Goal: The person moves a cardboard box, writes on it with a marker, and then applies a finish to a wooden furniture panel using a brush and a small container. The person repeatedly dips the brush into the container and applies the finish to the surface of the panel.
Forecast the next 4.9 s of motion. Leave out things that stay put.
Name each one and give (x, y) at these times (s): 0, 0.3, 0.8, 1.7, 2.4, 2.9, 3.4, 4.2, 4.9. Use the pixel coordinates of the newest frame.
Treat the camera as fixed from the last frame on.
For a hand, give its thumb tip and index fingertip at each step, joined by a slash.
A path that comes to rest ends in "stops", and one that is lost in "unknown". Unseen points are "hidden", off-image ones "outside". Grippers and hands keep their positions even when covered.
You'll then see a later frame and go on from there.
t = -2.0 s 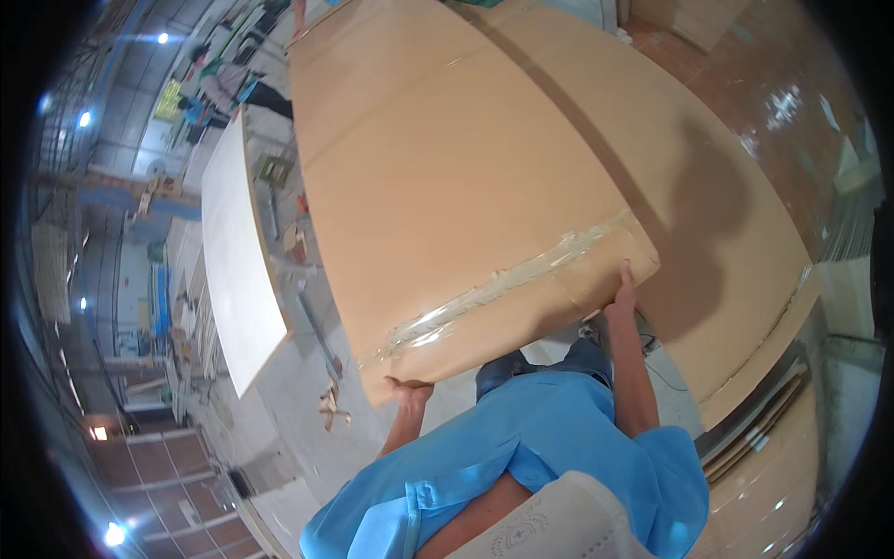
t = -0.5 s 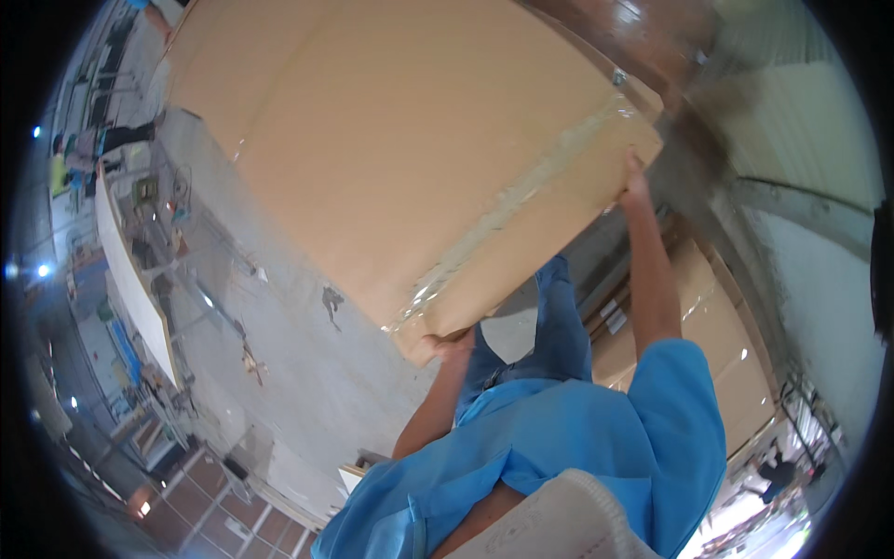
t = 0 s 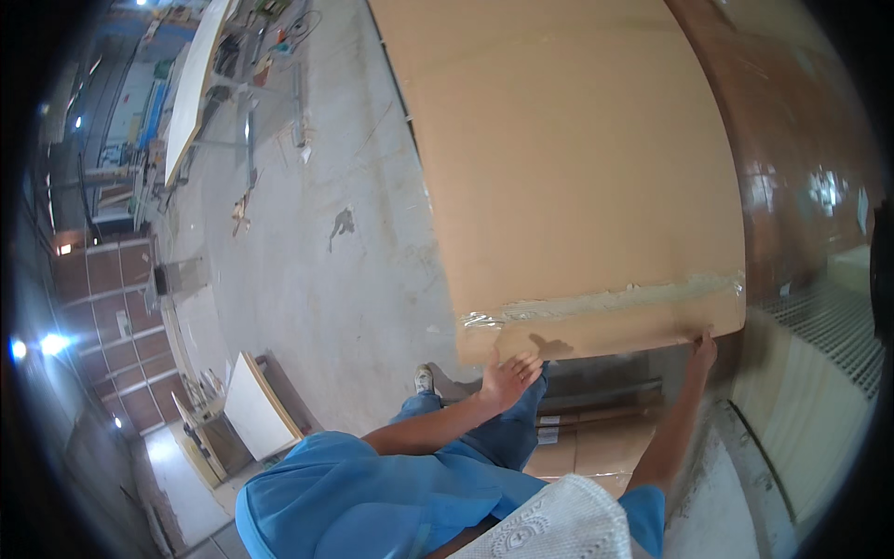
large flat cardboard box: (573, 154) (551, 135) (545, 39) stops
left hand: (488, 347)/(521, 352) (443, 323)/(475, 328) (336, 324)/(355, 331) (253, 224)/(265, 228) (237, 54)/(242, 58) (237, 34)/(240, 36) outside outside outside
right hand: (702, 327)/(699, 329) (660, 321)/(670, 317) (436, 300)/(443, 296) (337, 109)/(341, 113) (330, 78)/(328, 84) outside outside outside outside

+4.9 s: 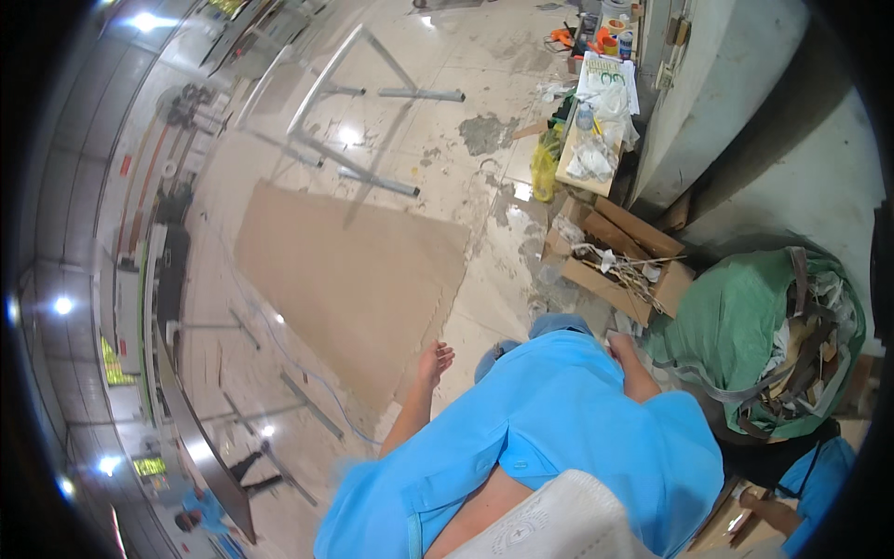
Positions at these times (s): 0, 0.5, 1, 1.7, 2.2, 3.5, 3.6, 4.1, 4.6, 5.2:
blue marker: hidden hidden (612, 27) (629, 51) (537, 18) (470, 452) (484, 483) outside outside outside
small blue marker cap: hidden hidden hidden hidden (532, 37) (496, 408) (504, 439) (529, 550) hidden hidden
left hand: (434, 339)/(446, 344) (415, 253)/(422, 260) (391, 102)/(392, 108) (396, 76)/(392, 86) (488, 27)/(493, 37) (489, 412)/(492, 411) (501, 443)/(502, 439) (528, 555)/(524, 548) outside outside
right hand: (609, 337)/(607, 345) (508, 126)/(510, 134) (593, 49)/(598, 56) (627, 58)/(635, 65) (539, 31)/(537, 35) (488, 438)/(487, 434) (503, 464)/(499, 460) outside outside outside

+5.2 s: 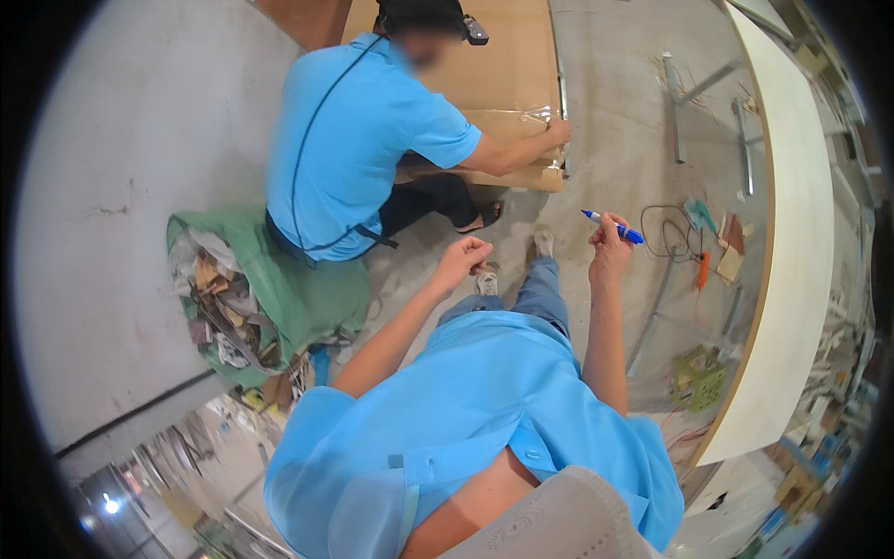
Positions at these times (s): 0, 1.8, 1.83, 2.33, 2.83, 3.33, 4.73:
blue marker: (613, 226) (501, 68) (502, 69) (492, 75) (502, 70) (503, 75) (495, 358)
small blue marker cap: hidden (472, 135) (472, 135) (471, 133) (471, 135) (471, 135) (494, 406)
left hand: (490, 246)/(488, 253) (477, 133)/(467, 132) (477, 133)/(467, 132) (476, 131)/(466, 130) (476, 133)/(466, 132) (477, 133)/(467, 132) (499, 406)/(488, 401)
right hand: (605, 215)/(606, 215) (490, 64)/(492, 66) (489, 65)/(492, 66) (483, 72)/(486, 69) (490, 69)/(494, 66) (494, 73)/(497, 71) (491, 369)/(484, 365)

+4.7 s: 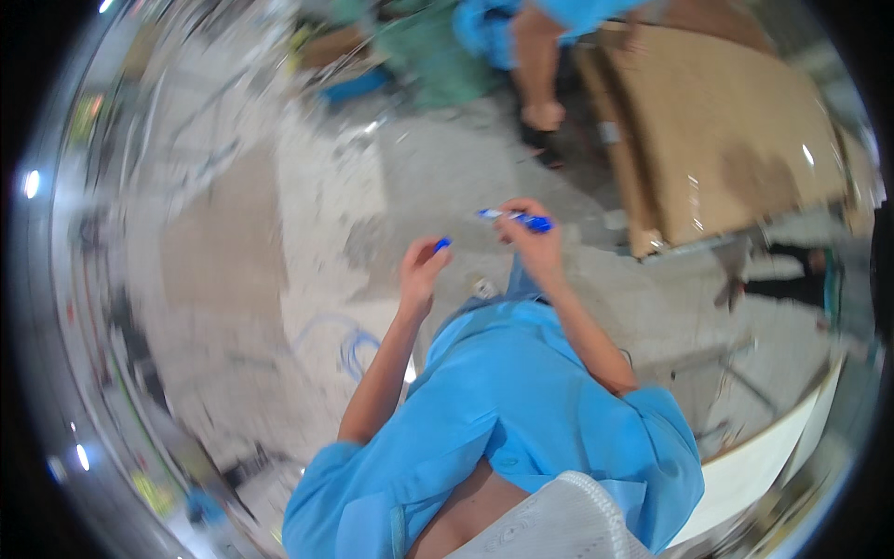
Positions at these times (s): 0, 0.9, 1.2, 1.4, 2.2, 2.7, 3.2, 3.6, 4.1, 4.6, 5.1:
blue marker: (517, 218) (285, 124) (239, 139) (231, 121) (247, 83) (232, 57) (270, 13) outside stops
small blue marker cap: (441, 245) (282, 155) (241, 169) (232, 144) (250, 95) (233, 63) (267, 20) (293, 1) stops
left hand: (445, 249)/(444, 237) (278, 160)/(290, 161) (244, 168)/(247, 170) (237, 143)/(237, 145) (206, 196)/(212, 199) (205, 140)/(206, 141) (191, 94)/(191, 98) (194, 90)/(197, 95) (195, 81)/(197, 86) (190, 97)/(194, 103) (209, 84)/(211, 88)
right hand: (503, 218)/(503, 209) (282, 135)/(282, 136) (237, 147)/(240, 149) (229, 128)/(237, 131) (249, 83)/(251, 87) (235, 56)/(235, 61) (270, 14)/(270, 18) outside (282, 5)/(284, 8) (289, 3)/outside (286, 44)/(291, 44)

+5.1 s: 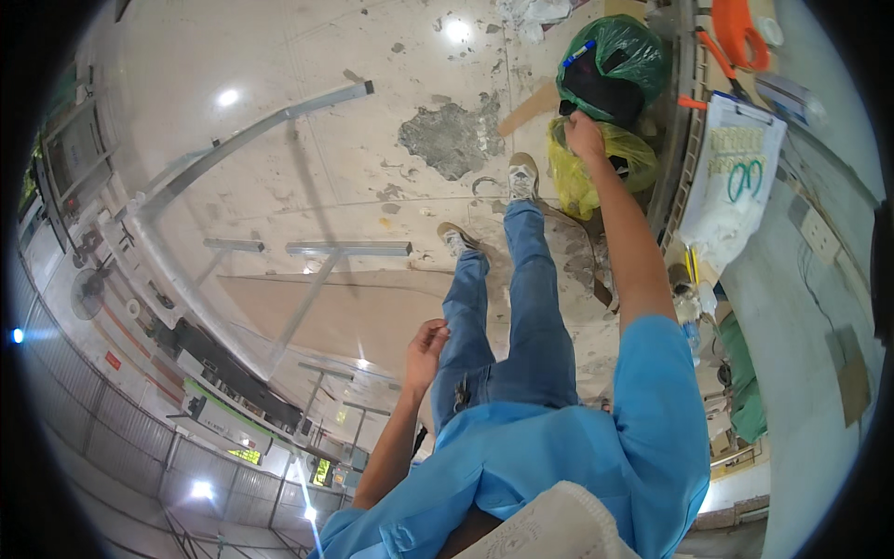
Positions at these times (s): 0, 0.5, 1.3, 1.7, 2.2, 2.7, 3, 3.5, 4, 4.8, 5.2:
blue marker: (578, 53) (569, 64) (745, 89) stops
left hand: (448, 332)/(448, 325) (559, 300)/(562, 295) (449, 304)/(448, 298) (446, 302)/(450, 297) (395, 314)/(402, 309) (415, 347)/(422, 337) (458, 337)/(462, 330) (450, 385)/(453, 378) (399, 382)/(405, 380) (242, 318)/(246, 313) (281, 324)/(289, 322)
right hand: (567, 122)/(571, 117) (567, 62)/(572, 54) (696, 140)/(693, 133) (482, 236)/(483, 230) (463, 116)/(478, 106) (276, 193)/(284, 189) (233, 310)/(235, 301) (244, 321)/(233, 309) (252, 326)/(255, 318) (306, 322)/(315, 314) (416, 356)/(414, 358)

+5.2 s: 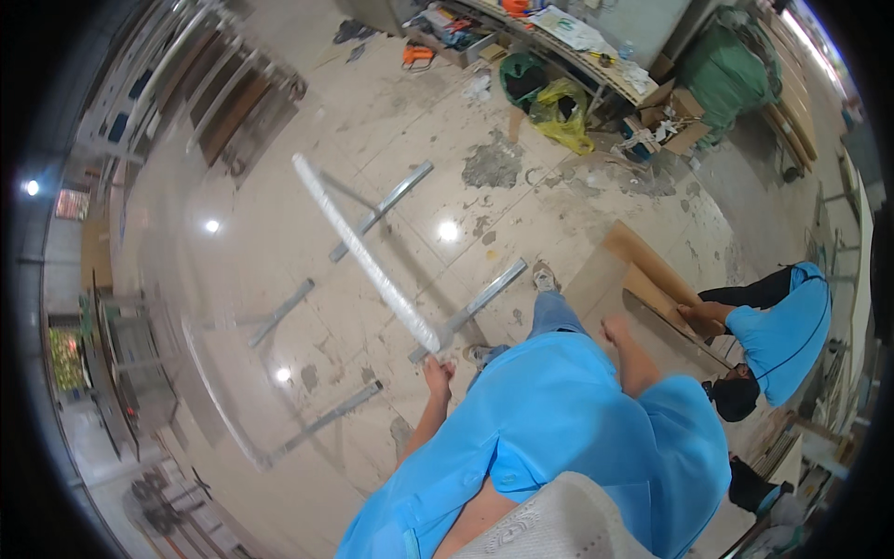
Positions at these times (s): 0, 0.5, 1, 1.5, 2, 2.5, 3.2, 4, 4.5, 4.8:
left hand: (436, 354)/(444, 359) (482, 285)/(486, 290) (487, 189)/(488, 197) (433, 121)/(432, 125) (402, 69)/(402, 75) (397, 39)/(397, 44) (487, 10)/(487, 9) (442, 17)/(444, 17) (419, 23)/(427, 26) (434, 27)/(432, 33)
right hand: (599, 319)/(599, 327) (616, 227)/(616, 231) (586, 185)/(586, 190) (565, 117)/(565, 122) (488, 49)/(488, 55) (494, 36)/(492, 39) (486, 21)/(502, 20) (477, 22)/(481, 25) (428, 25)/(430, 29) (445, 26)/(448, 32)

